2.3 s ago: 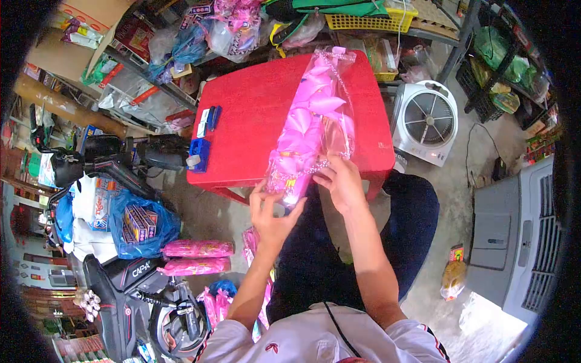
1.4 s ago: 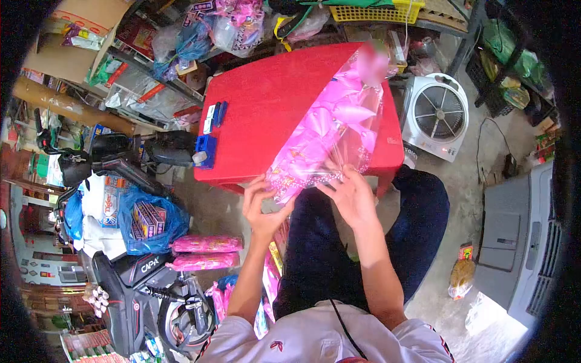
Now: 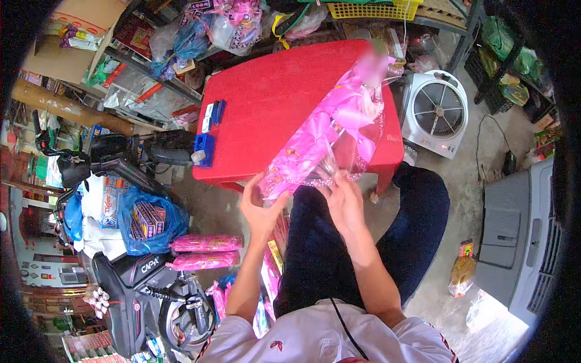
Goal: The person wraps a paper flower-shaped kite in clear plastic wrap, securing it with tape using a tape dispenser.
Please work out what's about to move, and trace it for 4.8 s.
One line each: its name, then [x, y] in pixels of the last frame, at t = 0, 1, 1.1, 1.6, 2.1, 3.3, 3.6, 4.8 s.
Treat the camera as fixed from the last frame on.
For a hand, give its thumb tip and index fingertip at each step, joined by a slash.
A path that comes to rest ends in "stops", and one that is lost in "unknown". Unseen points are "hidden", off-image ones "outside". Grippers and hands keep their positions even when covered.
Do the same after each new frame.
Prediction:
pink paper flower kite in clear plastic wrap: [330, 130] [335, 150] [334, 154] [328, 162] [306, 169] [305, 170] [306, 171] [304, 175]
left hand: [287, 192]/[264, 174] [276, 213]/[292, 204] [279, 218]/[296, 208] [287, 219]/[300, 208] [311, 190]/[311, 181] [321, 190]/[313, 179] [319, 189]/[314, 179] [319, 239]/[318, 223]
right hand: [339, 176]/[336, 174] [329, 181]/[329, 185] [330, 184]/[329, 188] [326, 198]/[326, 195] [314, 221]/[316, 215] [325, 182]/[331, 185] [327, 180]/[332, 185] [324, 181]/[325, 185]

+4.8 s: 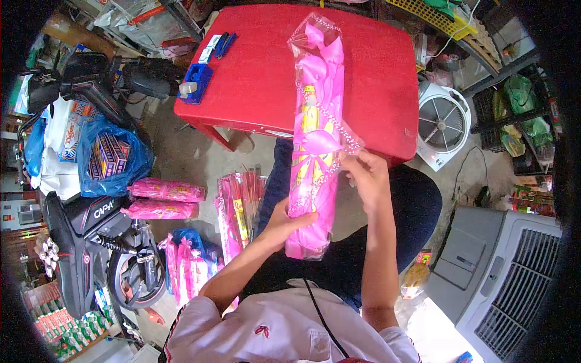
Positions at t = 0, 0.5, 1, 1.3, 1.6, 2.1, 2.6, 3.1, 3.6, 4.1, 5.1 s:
pink paper flower kite in clear plastic wrap: [317, 141] [316, 143] [308, 143] [311, 146] [320, 142] [326, 142] [302, 142] [304, 159] [277, 150] [273, 149] [256, 143]
left hand: [317, 216]/[314, 197] [309, 220]/[314, 201] [291, 222]/[304, 204] [280, 211]/[302, 200] [309, 165]/[302, 140] [335, 169]/[323, 147] [295, 165]/[298, 141] [284, 162]/[297, 147] [233, 108]/[273, 99] [219, 120]/[254, 101] [180, 126]/[206, 94]
right hand: [341, 155]/[337, 158] [332, 156]/[332, 161] [321, 152]/[306, 153] [322, 155]/[306, 157] [318, 171]/[313, 159] [314, 190]/[327, 148] [321, 185]/[344, 146] [311, 184]/[326, 144] [346, 245]/[363, 210] [346, 224]/[343, 205] [321, 236]/[327, 231]

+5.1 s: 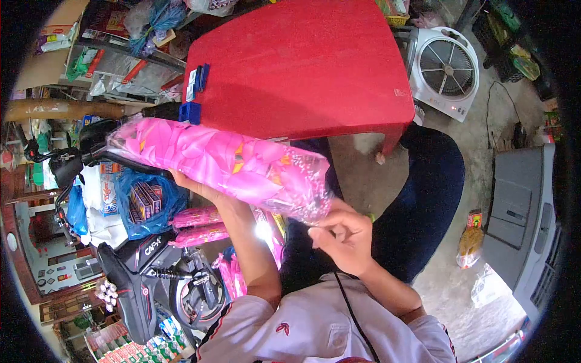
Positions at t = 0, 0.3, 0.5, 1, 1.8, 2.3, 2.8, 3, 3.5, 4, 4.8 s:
pink paper flower kite in clear plastic wrap: [225, 164] [225, 164] [224, 165] [197, 187] [192, 201] [193, 202] [198, 203] [197, 208] [197, 209] [203, 207] [204, 204]
left hand: [168, 170]/[184, 135] [172, 172]/[187, 135] [170, 174]/[183, 135] [168, 199]/[158, 163] unknown
right hand: [309, 233]/[313, 227] [314, 222]/[317, 216] [324, 210]/[327, 205] [335, 215]/[335, 205] [338, 213]/[340, 197] [337, 215]/[339, 205] [335, 219]/[337, 220] [336, 212]/[340, 217] [338, 213]/[333, 215] [338, 219]/[334, 220] [339, 222]/[347, 203]

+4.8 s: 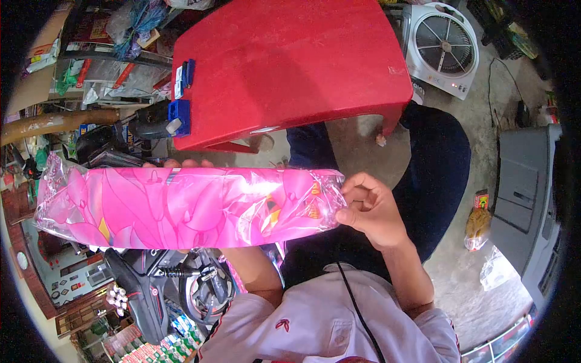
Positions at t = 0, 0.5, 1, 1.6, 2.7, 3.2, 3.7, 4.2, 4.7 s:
pink paper flower kite in clear plastic wrap: [190, 207] [190, 206] [201, 202] [194, 207] [216, 195] [223, 192] [219, 177] [166, 178] [315, 122]
left hand: [152, 199]/[151, 169] [154, 198]/[155, 165] [153, 197]/[153, 161] [152, 203]/[151, 161] [161, 198]/[153, 153] unknown
right hand: [335, 215]/[343, 194] [333, 215]/[341, 187] [331, 239]/[345, 186] [325, 240]/[326, 184] [325, 217]/[326, 204] [318, 215]/[320, 183] [346, 188]/[356, 166] [325, 216]/[330, 204] [460, 180]/[460, 147]

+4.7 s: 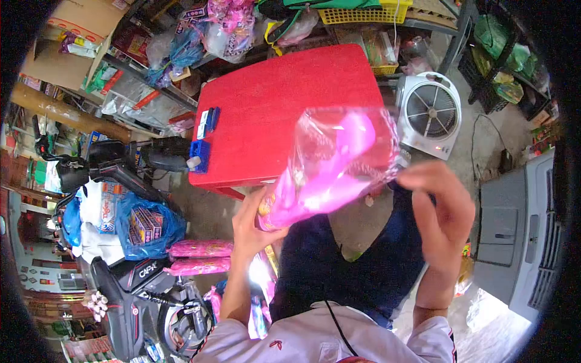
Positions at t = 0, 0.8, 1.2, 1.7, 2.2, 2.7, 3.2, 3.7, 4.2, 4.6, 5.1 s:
pink paper flower kite in clear plastic wrap: [318, 177] [326, 238] [328, 238] [327, 239] [345, 207] [282, 181] [301, 181] [303, 187] [278, 190] [259, 199] [246, 198]
left hand: [286, 223]/[267, 188] [297, 245]/[296, 214] [303, 248]/[304, 218] [310, 248]/[311, 218] [309, 237]/[295, 202] [300, 213]/[291, 194] [296, 211]/[294, 185] [312, 205]/[301, 182] [257, 180]/[278, 171] [220, 166]/[244, 154] [199, 181]/[217, 162]
right hand: [408, 201]/[404, 182] [372, 245]/[350, 226] [373, 245]/[353, 224] [369, 241]/[349, 219] [397, 197]/[374, 177] [302, 254]/[315, 197] [313, 250]/[319, 203] [310, 244]/[315, 198] [298, 239]/[317, 183] [321, 249]/[325, 237] [323, 244]/[322, 234]

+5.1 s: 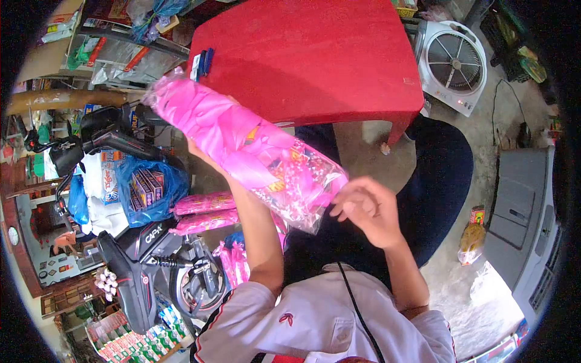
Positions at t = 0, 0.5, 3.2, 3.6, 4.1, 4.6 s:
pink paper flower kite in clear plastic wrap: [243, 148] [225, 153] [229, 146] [205, 159] [194, 173] [187, 189]
left hand: [187, 133]/[207, 108] [164, 148]/[179, 118] unknown
right hand: [342, 206]/[340, 192] [317, 222]/[316, 227] [317, 217]/[332, 210] [335, 199]/[345, 201] [335, 198]/[341, 198] [339, 199]/[338, 198]

